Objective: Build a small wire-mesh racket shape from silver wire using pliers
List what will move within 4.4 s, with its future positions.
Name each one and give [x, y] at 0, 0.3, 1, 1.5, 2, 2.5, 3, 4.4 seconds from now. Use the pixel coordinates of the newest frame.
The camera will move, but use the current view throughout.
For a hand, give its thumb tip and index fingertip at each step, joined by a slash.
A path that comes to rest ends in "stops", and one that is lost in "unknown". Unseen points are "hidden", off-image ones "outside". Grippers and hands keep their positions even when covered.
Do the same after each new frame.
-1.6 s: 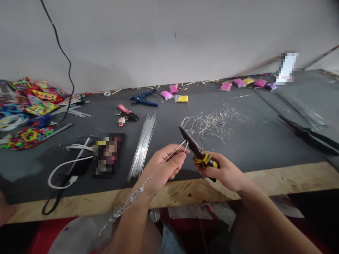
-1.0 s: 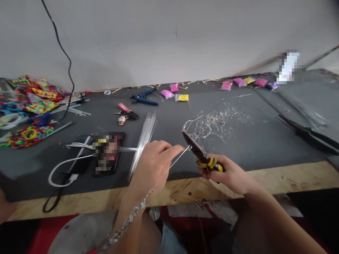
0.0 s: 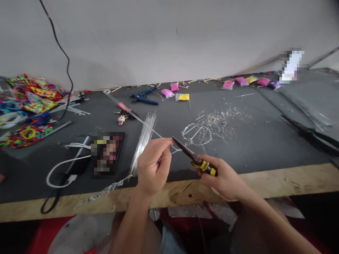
yellow and black needle-nose pliers: [197, 162] [195, 158] [186, 156] stops
silver wire-mesh racket with long wire ends: [180, 148] [178, 144] [169, 141] [172, 142] stops
left hand: [167, 150]/[176, 143] [167, 146]/[165, 132] [165, 139]/[164, 137] [168, 140]/[167, 138] stops
right hand: [204, 176]/[193, 169] [200, 172]/[190, 164] [192, 168]/[191, 164] [191, 168]/[186, 164] [191, 168]/[189, 166] [192, 169]/[186, 164] [191, 169]/[186, 166] [190, 167]/[186, 166]

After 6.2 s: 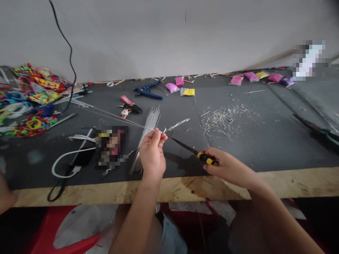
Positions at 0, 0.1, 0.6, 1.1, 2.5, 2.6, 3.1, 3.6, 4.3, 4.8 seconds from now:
yellow and black needle-nose pliers: [199, 155] [201, 154] [208, 160] [208, 160] [203, 158] [204, 159] [198, 158] [190, 152] stops
silver wire-mesh racket with long wire ends: [162, 133] [161, 133] [181, 142] [184, 142] [169, 135] [169, 135] [172, 135] [173, 135] [173, 137] [176, 137]
left hand: [160, 132]/[159, 131] [159, 131]/[159, 131] [180, 139]/[178, 137] [182, 140]/[180, 137] [167, 133]/[166, 134] [167, 133]/[166, 133] [168, 133]/[167, 134] [169, 134]/[168, 133] [169, 134]/[168, 133] [172, 134]/[171, 133]
right hand: [207, 166]/[203, 163] [209, 165]/[207, 163] [212, 146]/[214, 128] [208, 146]/[207, 142] [213, 170]/[208, 168] [216, 170]/[210, 170] [210, 175]/[196, 161] [196, 169]/[186, 155] [195, 167]/[193, 158] [197, 167]/[191, 164]

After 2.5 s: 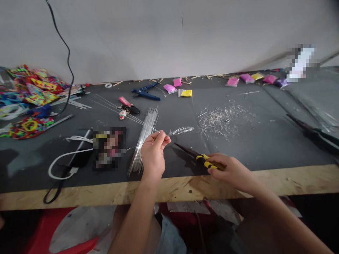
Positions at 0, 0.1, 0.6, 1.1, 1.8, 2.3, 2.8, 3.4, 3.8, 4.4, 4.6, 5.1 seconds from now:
yellow and black needle-nose pliers: [201, 158] [202, 159] [195, 158] [187, 152] [186, 152] [188, 152] [189, 151] [189, 151] [190, 150] [190, 152] stops
silver wire-mesh racket with long wire ends: [167, 135] [167, 135] [169, 136] [171, 135] [171, 137] [174, 137] [175, 136] [174, 136] [175, 135] [174, 136] stops
left hand: [164, 133]/[164, 134] [165, 133]/[164, 134] [165, 133]/[165, 134] [167, 134]/[166, 134] [167, 134]/[165, 133] [169, 135]/[169, 134] [170, 136]/[169, 133] [168, 137]/[168, 134] [169, 137]/[169, 134] [166, 137]/[168, 133] [166, 136]/[166, 134] [171, 140]/[169, 139]
right hand: [210, 170]/[206, 167] [213, 170]/[207, 170] [207, 174]/[193, 161] [193, 168]/[184, 156] [193, 167]/[190, 158] [195, 167]/[189, 164] [194, 166]/[188, 161] [193, 166]/[186, 160] [193, 165]/[188, 160] [194, 168]/[187, 162] [195, 169]/[188, 163] [196, 169]/[190, 165]

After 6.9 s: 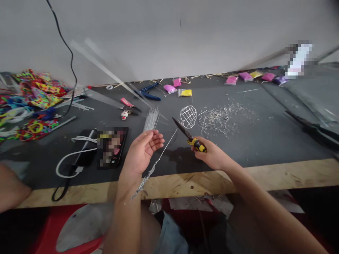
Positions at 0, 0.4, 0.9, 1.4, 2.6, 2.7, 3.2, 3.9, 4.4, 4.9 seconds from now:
yellow and black needle-nose pliers: [193, 141] [194, 145] [193, 145] [192, 144] [189, 146] [188, 144] [187, 139] [187, 140] [189, 144] [186, 144]
silver wire-mesh racket with long wire ends: [179, 127] [178, 134] [177, 134] [175, 133] [178, 131] [178, 133] [178, 130] [177, 128] stops
left hand: [154, 134]/[158, 132] [172, 143]/[172, 138] [164, 137]/[166, 133] [164, 141]/[166, 135] [184, 147]/[191, 154] [188, 153]/[199, 160] [200, 154]/[202, 135] [179, 151]/[177, 140] [182, 143]/[172, 136] [175, 131]/[171, 125]
right hand: [197, 154]/[191, 148] [202, 157]/[192, 144] [200, 157]/[191, 145] [198, 156]/[190, 145] [194, 157]/[187, 149] [194, 157]/[187, 149] [193, 153]/[189, 151] [188, 154]/[184, 145] [190, 156]/[183, 147] [188, 158]/[181, 149]

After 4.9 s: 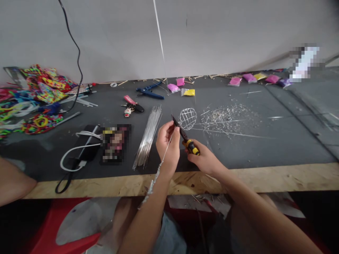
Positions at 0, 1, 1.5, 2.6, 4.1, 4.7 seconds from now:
yellow and black needle-nose pliers: [188, 143] [187, 143] [189, 141] [190, 139] [193, 141] [196, 143]
silver wire-mesh racket with long wire ends: [178, 126] [177, 125] [179, 122] [182, 125] [184, 124] [185, 123]
left hand: [178, 129]/[174, 122] [174, 126]/[179, 126] [175, 119]/[179, 122] [183, 126]/[180, 127] [188, 133]/[188, 132] [182, 130]/[184, 128]
right hand: [189, 156]/[183, 147] [191, 159]/[187, 155] [190, 154]/[185, 147] [190, 154]/[185, 143] [192, 157]/[189, 149] [197, 160]/[192, 152]

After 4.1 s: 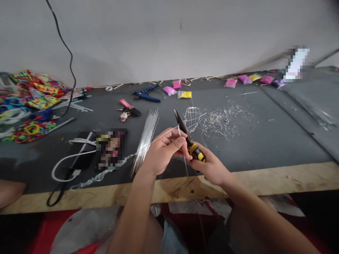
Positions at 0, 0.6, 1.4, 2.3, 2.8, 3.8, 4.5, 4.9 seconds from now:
yellow and black needle-nose pliers: [191, 146] [195, 148] [195, 153] [191, 146] [190, 145] [190, 142] [187, 144] [190, 145]
left hand: [185, 139]/[186, 138] [179, 135]/[182, 133] [166, 129]/[173, 130] [167, 125]/[168, 118] [169, 122]/[174, 119] [179, 126]/[178, 128] [178, 134]/[176, 134] [180, 137]/[180, 141]
right hand: [191, 162]/[188, 154] [196, 166]/[190, 157] [201, 174]/[192, 167] [195, 162]/[187, 152] [192, 159]/[186, 149] [192, 154]/[186, 146] [190, 157]/[185, 143] [191, 160]/[185, 150]

